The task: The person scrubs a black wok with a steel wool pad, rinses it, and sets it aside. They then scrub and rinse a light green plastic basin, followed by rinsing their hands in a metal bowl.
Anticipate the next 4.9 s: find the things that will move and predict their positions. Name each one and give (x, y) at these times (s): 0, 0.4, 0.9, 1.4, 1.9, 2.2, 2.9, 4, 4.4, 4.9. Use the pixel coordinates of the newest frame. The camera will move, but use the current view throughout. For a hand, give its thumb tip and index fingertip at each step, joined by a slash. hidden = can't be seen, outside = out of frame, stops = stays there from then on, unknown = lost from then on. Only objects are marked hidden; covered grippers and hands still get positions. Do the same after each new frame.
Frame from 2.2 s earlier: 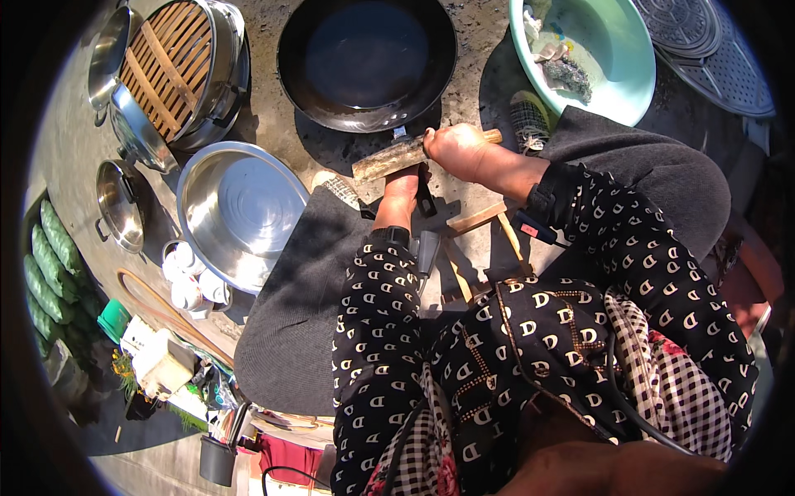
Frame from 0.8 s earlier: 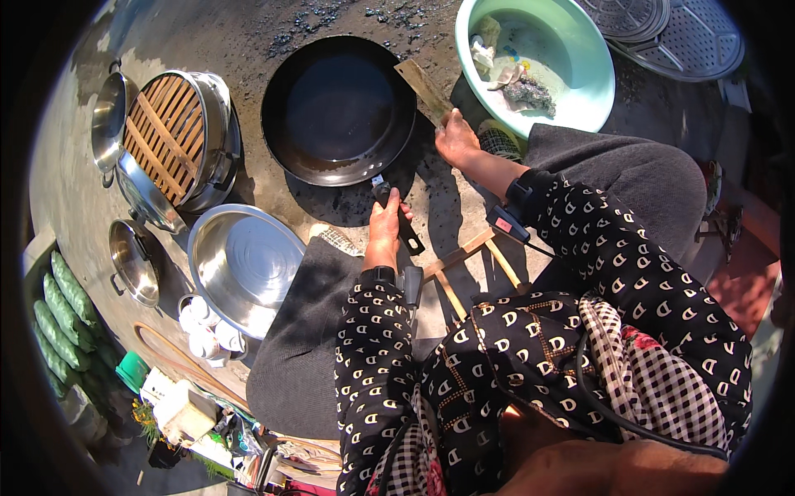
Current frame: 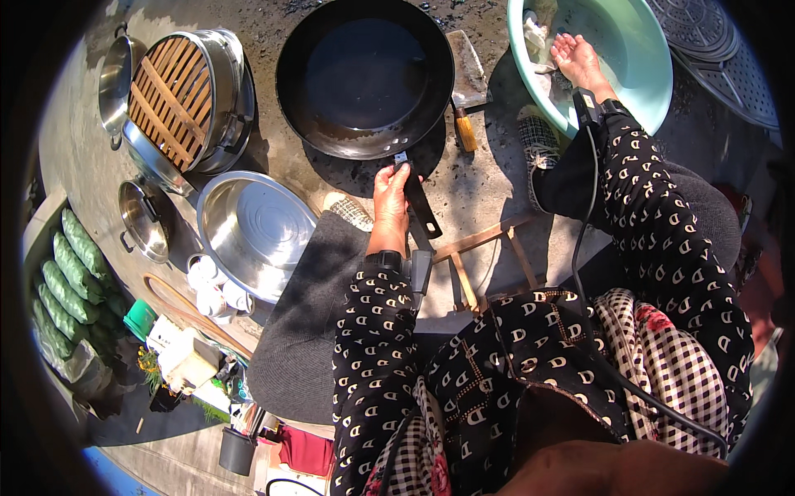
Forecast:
left hand: (404, 164)/(400, 168) (394, 156)/(396, 161) (391, 162)/(392, 165) (409, 154)/(410, 154) (401, 153)/(406, 152) (404, 156)/(402, 157) (396, 153)/(396, 159) (347, 129)/(358, 123) (309, 121)/(347, 92) (315, 122)/(358, 91)
right hand: (574, 35)/(562, 35) (423, 121)/(415, 137) (570, 4)/(555, 6) (518, 14)/(517, 32) (479, 20)/(460, 30) (580, 22)/(569, 23) (407, 143)/(405, 148) (395, 53)/(394, 52) (351, 133)/(338, 129) (373, 72)/(366, 79)

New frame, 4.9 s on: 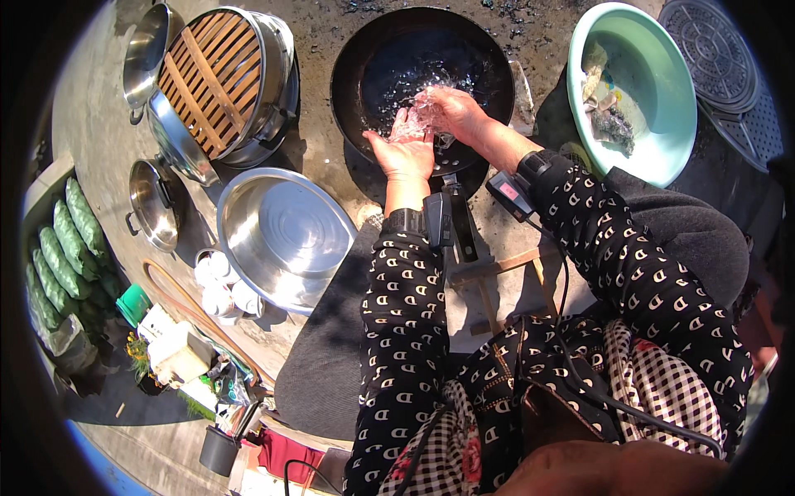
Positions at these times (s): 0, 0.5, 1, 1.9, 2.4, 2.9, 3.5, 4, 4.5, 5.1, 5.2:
black wok with handle: (422, 87) (422, 87) (423, 86) (381, 48) (264, 113) (197, 231) (60, 266) hidden outside hidden hidden
left hand: (360, 130)/(405, 105) (356, 140)/(367, 134) (487, 167)/(484, 181) (499, 133)/(499, 145) (429, 124)/(438, 138) (253, 183)/(274, 197) (211, 448)/(215, 427) (674, 75)/(504, 171) (480, 44)/(476, 122) (384, 126)/(377, 245) (385, 139)/(375, 236)
right hand: (428, 89)/(418, 94) (464, 179)/(483, 189) (462, 222)/(462, 221) (484, 190)/(496, 170) (466, 203)/(479, 175) (336, 196)/(335, 191) (385, 371)/(352, 412) (511, 262)/(513, 216) (499, 236)/(513, 190) (685, 296)/(618, 226) unknown

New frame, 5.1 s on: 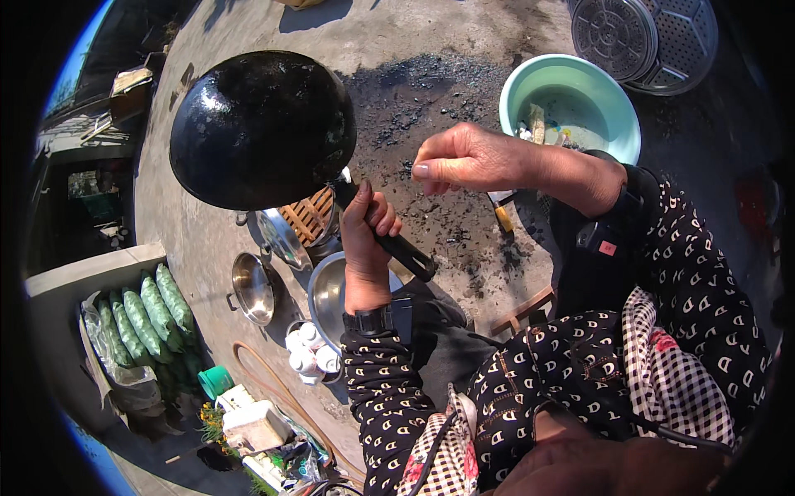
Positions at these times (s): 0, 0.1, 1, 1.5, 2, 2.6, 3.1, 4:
black wok with handle: (262, 130) (275, 130) (407, 127) (417, 125) (420, 128) (414, 121) (418, 123) (424, 127)
left hand: (360, 179)/(366, 214) (364, 184)/(368, 215) (443, 220)/(435, 221) (445, 224)/(437, 225) (449, 223)/(443, 223) (441, 216)/(437, 215) (442, 218)/(436, 218) (452, 220)/(446, 220)
right hand: (433, 174)/(438, 180) (504, 43)/(481, 63) (539, 83)/(529, 93) (590, 92)/(587, 96) (460, 91)/(436, 100) (572, 97)/(562, 103) (554, 79)/(547, 79) (555, 73)/(547, 78)

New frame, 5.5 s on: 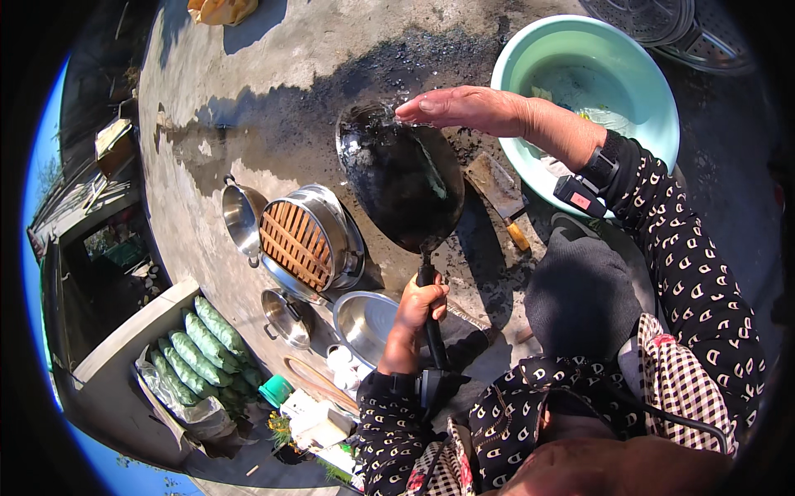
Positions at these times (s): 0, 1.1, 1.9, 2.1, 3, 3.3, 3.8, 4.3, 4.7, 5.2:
black wok with handle: (400, 174) (377, 192) (308, 250) (299, 260) (244, 262) (234, 256) (240, 251) (235, 248) (249, 241) (249, 246)
left hand: (444, 286)/(438, 283) (417, 288)/(415, 286) (384, 310)/(382, 306) (378, 309)/(378, 307) (361, 291)/(357, 282) (359, 296)/(350, 286) (371, 287)/(359, 272) (377, 284)/(362, 274) (378, 280)/(366, 269) (371, 274)/(367, 265)
right hand: (457, 74)/(434, 84) (508, 130)/(495, 128) (389, 221)/(390, 194) (384, 281)/(398, 260) (387, 361)/(394, 341) (395, 347)/(395, 324) (398, 325)/(403, 318) (403, 316)/(405, 302) (400, 313)/(400, 287) (405, 308)/(409, 295)

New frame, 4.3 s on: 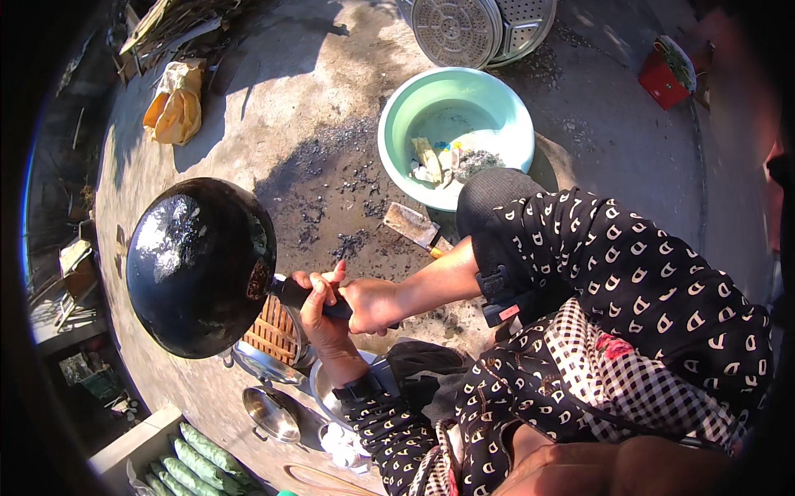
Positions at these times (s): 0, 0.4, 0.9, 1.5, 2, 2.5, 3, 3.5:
black wok with handle: (201, 268) (208, 286) (206, 304) (220, 314) (197, 305) (194, 291) (122, 205) (548, 1)
left hand: (321, 284)/(308, 283) (323, 286)/(312, 283) (317, 286)/(313, 281) (301, 285)/(317, 299) (306, 295)/(312, 304) (297, 292)/(302, 274) (294, 294)/(310, 267) (298, 298)/(309, 278)
right hand: (357, 326)/(357, 316) (355, 325)/(350, 306) (358, 321)/(360, 312) (367, 317)/(367, 309) (354, 323)/(353, 314) (347, 304)/(344, 296) (319, 241)/(312, 225) (622, 153)/(624, 140)

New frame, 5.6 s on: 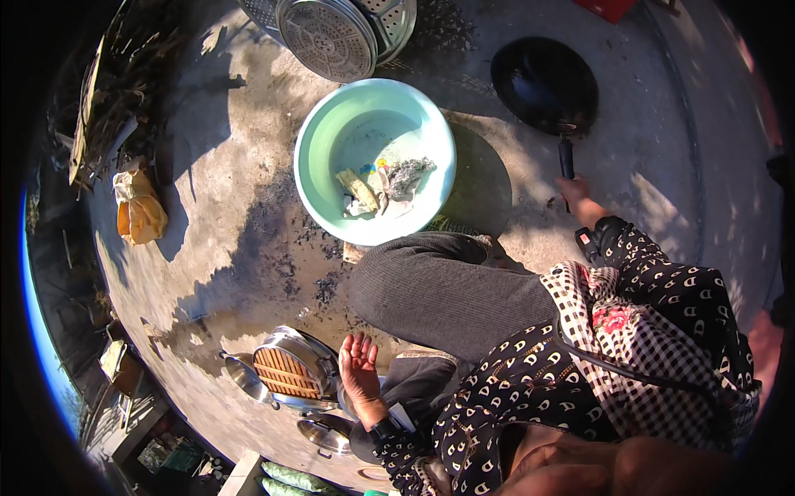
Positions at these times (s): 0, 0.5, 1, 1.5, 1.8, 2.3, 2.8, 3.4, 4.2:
black wok with handle: (544, 87) (509, 71) (479, 93) (440, 130) (440, 130) (440, 130) (513, 97) (521, 94) (500, 53)
cleaver with wooden handle: (354, 253) (354, 253) (354, 253) (372, 263) (374, 264) (362, 270) (332, 327) (319, 370) (322, 367)
left hand: (342, 354)/(348, 337) (350, 347)/(358, 332) (381, 326)/(386, 322) (416, 274)/(409, 284) (417, 275)/(408, 285) (388, 285)/(390, 289) (355, 344)/(358, 347) (345, 391)/(353, 391) (351, 387)/(358, 386)
right hand: (557, 177)/(562, 182) (479, 115)/(480, 124) (451, 108)/(465, 128) (411, 179)/(427, 181) (419, 189)/(420, 181) (443, 211)/(448, 203) (515, 161)/(509, 156) (504, 164)/(494, 163) (455, 96)/(439, 92)

